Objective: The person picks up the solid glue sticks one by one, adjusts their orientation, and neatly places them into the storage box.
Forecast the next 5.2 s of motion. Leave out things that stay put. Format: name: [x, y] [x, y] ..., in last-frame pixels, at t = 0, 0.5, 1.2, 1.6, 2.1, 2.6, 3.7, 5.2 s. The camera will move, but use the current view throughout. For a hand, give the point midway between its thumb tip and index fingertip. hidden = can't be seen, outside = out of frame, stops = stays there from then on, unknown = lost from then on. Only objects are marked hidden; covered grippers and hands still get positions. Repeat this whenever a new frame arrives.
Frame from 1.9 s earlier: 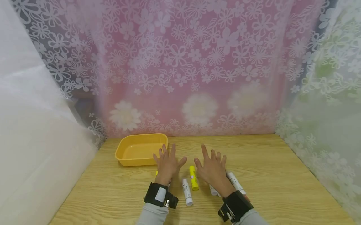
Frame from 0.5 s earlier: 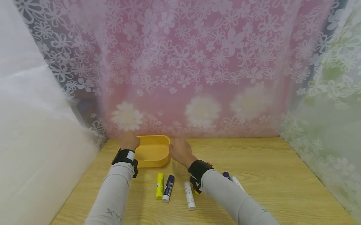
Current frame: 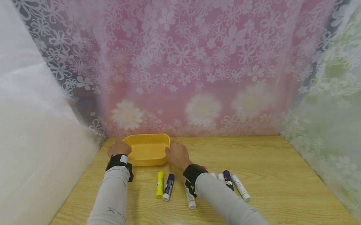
yellow plastic storage box: [144, 150] [145, 150] [157, 147] [171, 145] [184, 145] [191, 148] [196, 153] [197, 155]
left hand: [126, 146] [128, 150] [139, 152] [153, 151] [163, 148] [169, 147] [171, 150] [174, 153]
right hand: [171, 148] [169, 151] [180, 146] [196, 146] [211, 143] [219, 146] [224, 156] [227, 155]

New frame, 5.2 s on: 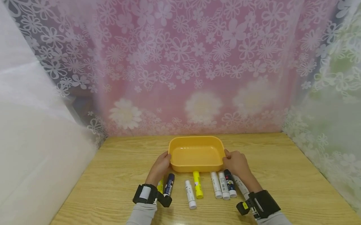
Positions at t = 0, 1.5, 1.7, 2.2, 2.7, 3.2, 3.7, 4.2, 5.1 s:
right hand: [227, 154] [227, 152] [228, 151] [233, 153] [236, 165] [238, 173] [239, 177] [239, 181] [240, 182]

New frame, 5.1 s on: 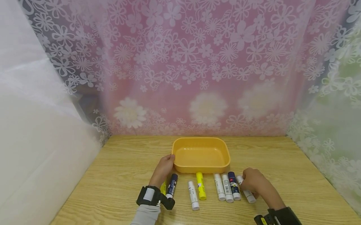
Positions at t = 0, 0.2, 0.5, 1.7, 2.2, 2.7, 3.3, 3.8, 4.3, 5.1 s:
white glue stick: [246, 189] [246, 189] [247, 188] [241, 163] [233, 150] [223, 149] [221, 153] [219, 157] hidden hidden
right hand: [244, 184] [244, 184] [245, 183] [240, 160] [233, 148] [223, 148] [220, 150] [220, 152] [218, 155] [218, 156]

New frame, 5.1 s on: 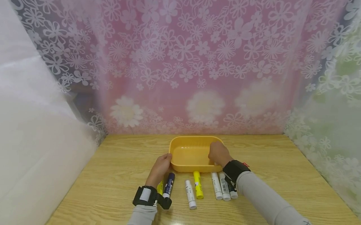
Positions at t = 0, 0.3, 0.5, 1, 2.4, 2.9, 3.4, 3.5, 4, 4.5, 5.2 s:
right hand: [216, 155] [216, 155] [215, 155] [215, 156] [215, 154] [212, 154] [212, 153] [212, 154] [210, 149] [213, 142] [225, 146]

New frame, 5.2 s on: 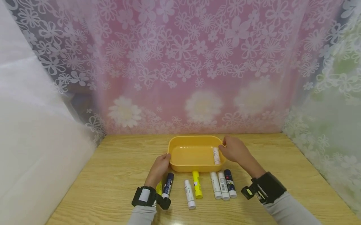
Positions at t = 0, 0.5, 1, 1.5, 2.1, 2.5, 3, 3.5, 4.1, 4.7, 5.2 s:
right hand: [224, 146] [230, 152] [231, 165] [232, 175] [234, 178] stops

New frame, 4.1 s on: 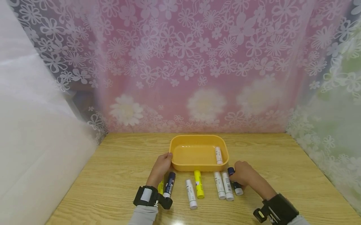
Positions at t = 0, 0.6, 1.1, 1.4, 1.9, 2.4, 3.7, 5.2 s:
dark blue glue stick: [235, 181] [235, 180] [236, 180] [237, 180] [237, 180] [238, 180] [239, 179] [231, 152]
right hand: [236, 177] [237, 178] [237, 177] [238, 177] [239, 177] [239, 176] [240, 175] [229, 151]

